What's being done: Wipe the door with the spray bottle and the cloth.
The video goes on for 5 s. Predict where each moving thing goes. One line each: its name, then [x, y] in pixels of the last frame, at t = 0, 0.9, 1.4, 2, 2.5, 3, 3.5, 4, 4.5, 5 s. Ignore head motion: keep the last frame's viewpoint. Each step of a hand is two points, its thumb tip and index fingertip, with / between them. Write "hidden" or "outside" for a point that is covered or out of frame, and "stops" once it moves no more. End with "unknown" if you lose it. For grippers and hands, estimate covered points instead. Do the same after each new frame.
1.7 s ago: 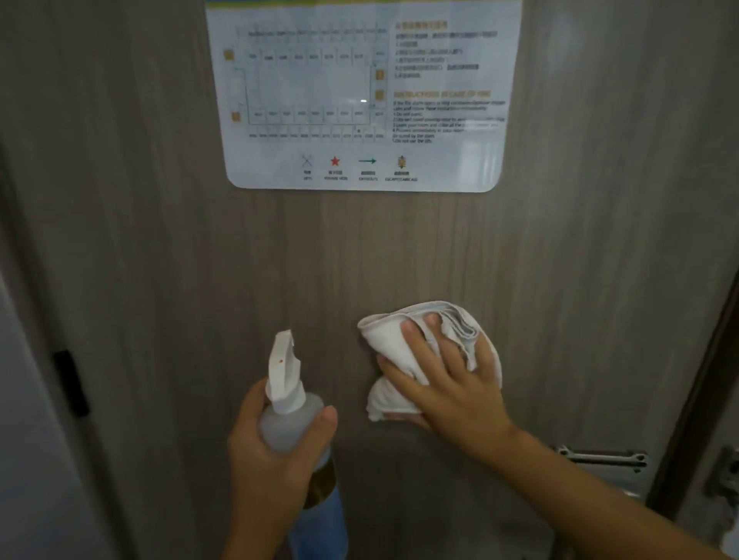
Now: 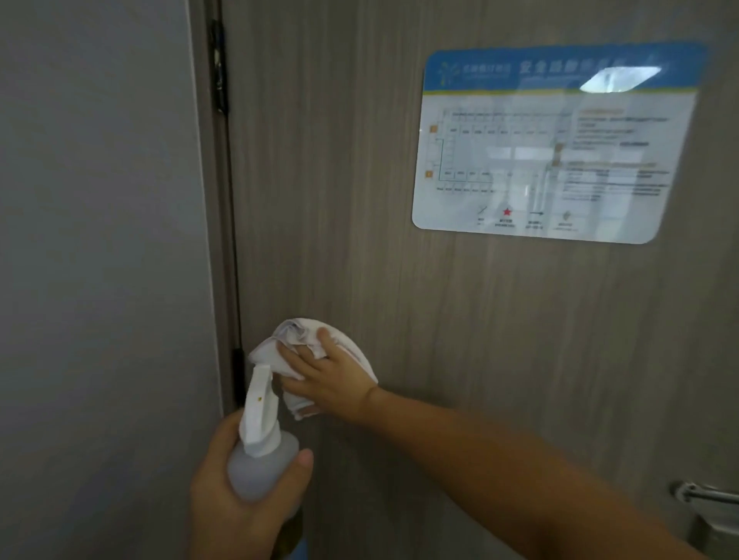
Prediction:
spray bottle with blue liquid: [268, 473] [442, 495] [463, 522] [458, 504] [419, 546] outside outside outside outside outside
white cloth: [309, 364] [594, 411] [669, 423] [569, 421] [546, 430] [517, 466] [515, 481] [516, 478] [513, 472] [456, 454]
left hand: [299, 444]/[279, 422] [477, 474]/[443, 435] [489, 485]/[463, 451] [494, 482]/[461, 433] [452, 536]/[431, 493] outside outside outside outside/[313, 556] outside
right hand: [314, 394]/[287, 370] [568, 438]/[571, 395] [612, 446]/[628, 395] [509, 440]/[533, 391] [494, 449]/[518, 397] [464, 477]/[488, 433] [460, 483]/[486, 444] [460, 479]/[490, 442] [457, 476]/[485, 438] [406, 467]/[430, 430]

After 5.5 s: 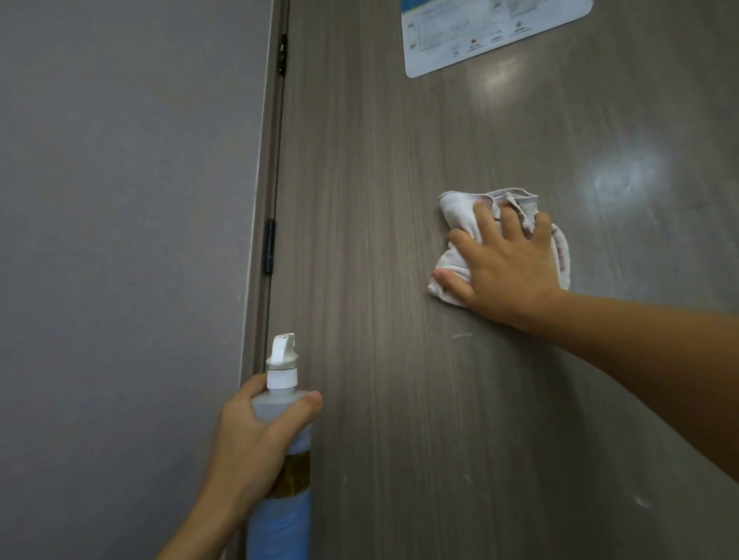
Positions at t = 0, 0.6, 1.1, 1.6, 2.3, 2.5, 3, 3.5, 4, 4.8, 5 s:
spray bottle with blue liquid: [281, 453] [466, 464] [605, 475] [481, 476] [246, 450] [226, 447] [208, 456] stops
white cloth: [497, 246] [502, 243] [573, 217] [589, 237] [428, 307] [393, 303] [417, 344] [354, 292] [336, 372] [305, 359] [320, 367]
left hand: [320, 400]/[303, 397] [512, 418]/[477, 405] [667, 426]/[612, 408] [529, 429]/[493, 394] [296, 392]/[283, 384] [265, 408]/[265, 383] [236, 403]/[241, 395] [235, 408]/[241, 393] [240, 417]/[244, 390] [252, 410]/[239, 392] [246, 409]/[239, 398]
right hand: [439, 268]/[460, 239] [468, 278]/[469, 235] [552, 258]/[525, 206] [545, 278]/[539, 226] [374, 329]/[398, 293] [348, 318]/[367, 291] [378, 383]/[391, 329] [305, 316]/[330, 279] [309, 420]/[314, 371] [270, 410]/[279, 359] [298, 411]/[299, 360]

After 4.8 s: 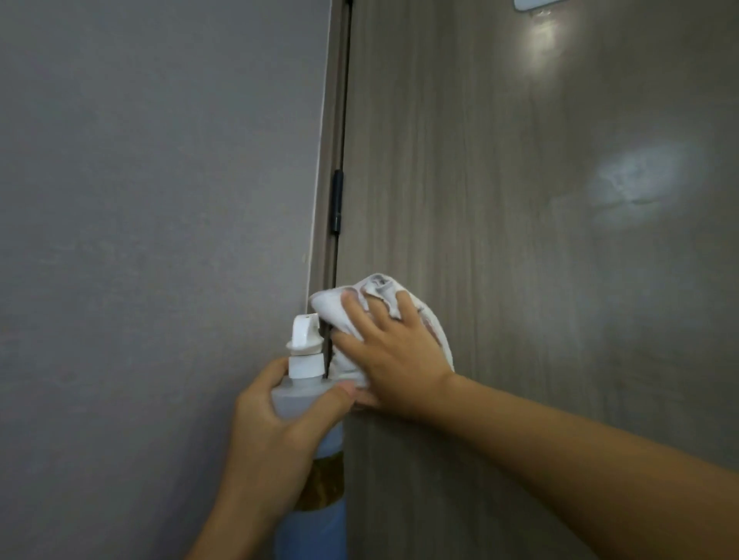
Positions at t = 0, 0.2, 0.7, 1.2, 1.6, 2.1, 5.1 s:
spray bottle with blue liquid: [309, 450] [313, 450] [311, 442] [311, 449] [312, 448] [331, 458] outside
white cloth: [381, 335] [402, 345] [413, 265] [449, 300] [466, 312] [514, 254] hidden
left hand: [364, 392]/[337, 368] [366, 391]/[339, 376] [353, 390]/[335, 370] [352, 396]/[336, 375] [351, 396]/[339, 368] [373, 407]/[359, 381] unknown
right hand: [343, 391]/[348, 333] [379, 394]/[374, 336] [351, 289]/[384, 248] [411, 339]/[424, 291] [420, 355]/[432, 306] [456, 280]/[482, 240] unknown

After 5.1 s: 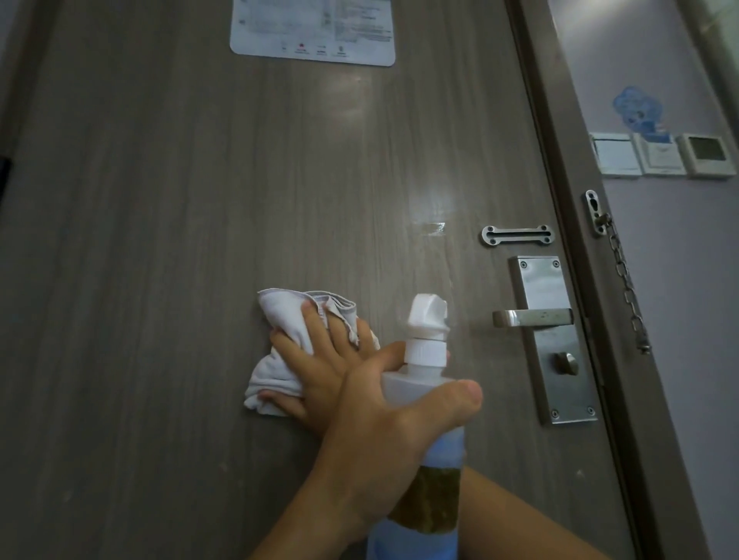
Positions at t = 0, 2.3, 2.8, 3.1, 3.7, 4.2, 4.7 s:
spray bottle with blue liquid: [420, 456] hidden hidden hidden outside outside outside
white cloth: hidden [422, 293] [470, 342] [466, 307] [475, 358] stops

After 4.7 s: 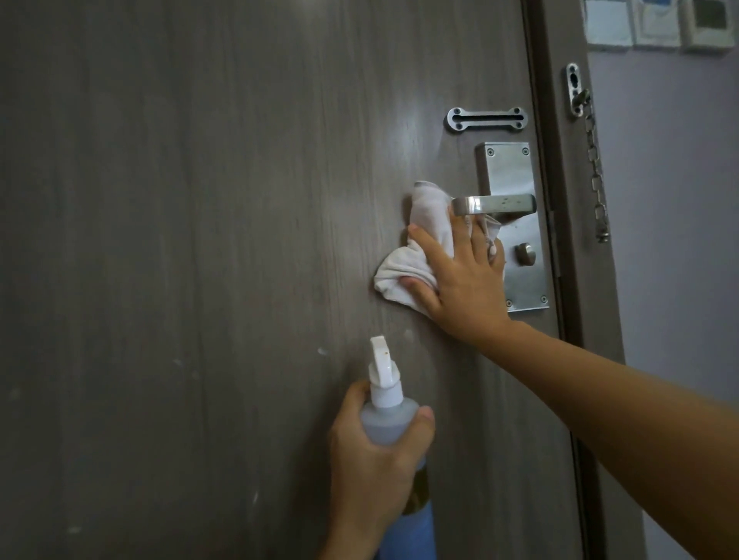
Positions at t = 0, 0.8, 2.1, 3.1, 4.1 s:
spray bottle with blue liquid: [395, 456] [317, 480] [277, 527] [226, 536] [408, 522]
white cloth: [434, 249] [435, 249] [423, 378] [345, 332] [494, 426]
left hand: [431, 417]/[403, 399] [350, 438]/[335, 411] [331, 516]/[307, 433] [268, 488]/[261, 428] [452, 474]/[424, 431]
right hand: [406, 273]/[417, 226] [406, 272]/[420, 225] [402, 418]/[391, 364] [312, 368]/[312, 312] [449, 448]/[478, 398]

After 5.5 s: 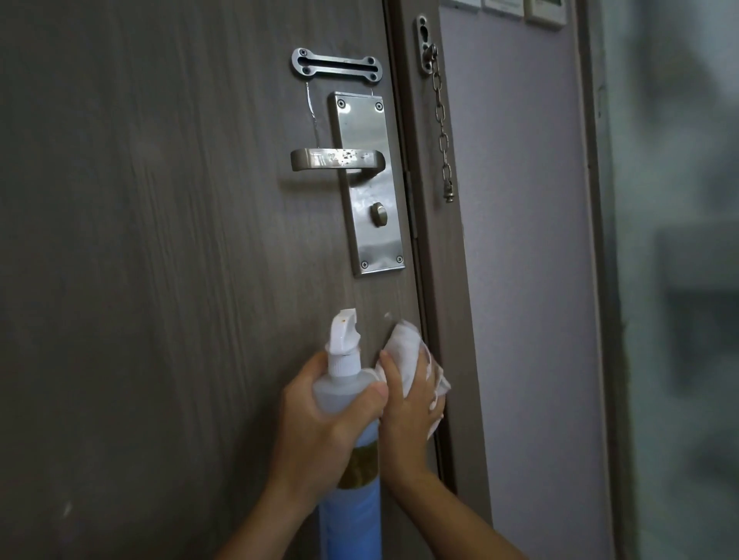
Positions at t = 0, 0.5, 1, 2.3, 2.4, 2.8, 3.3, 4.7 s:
spray bottle with blue liquid: [349, 439] [296, 441] [267, 492] outside outside outside outside outside
white cloth: hidden [379, 344] [375, 341] [266, 292] [268, 292] [253, 345] [238, 348] [57, 397]
left hand: [382, 390]/[369, 360] [335, 401]/[324, 358] [305, 439]/[293, 405] [135, 507]/[122, 447] [103, 528]/[92, 467] outside outside outside

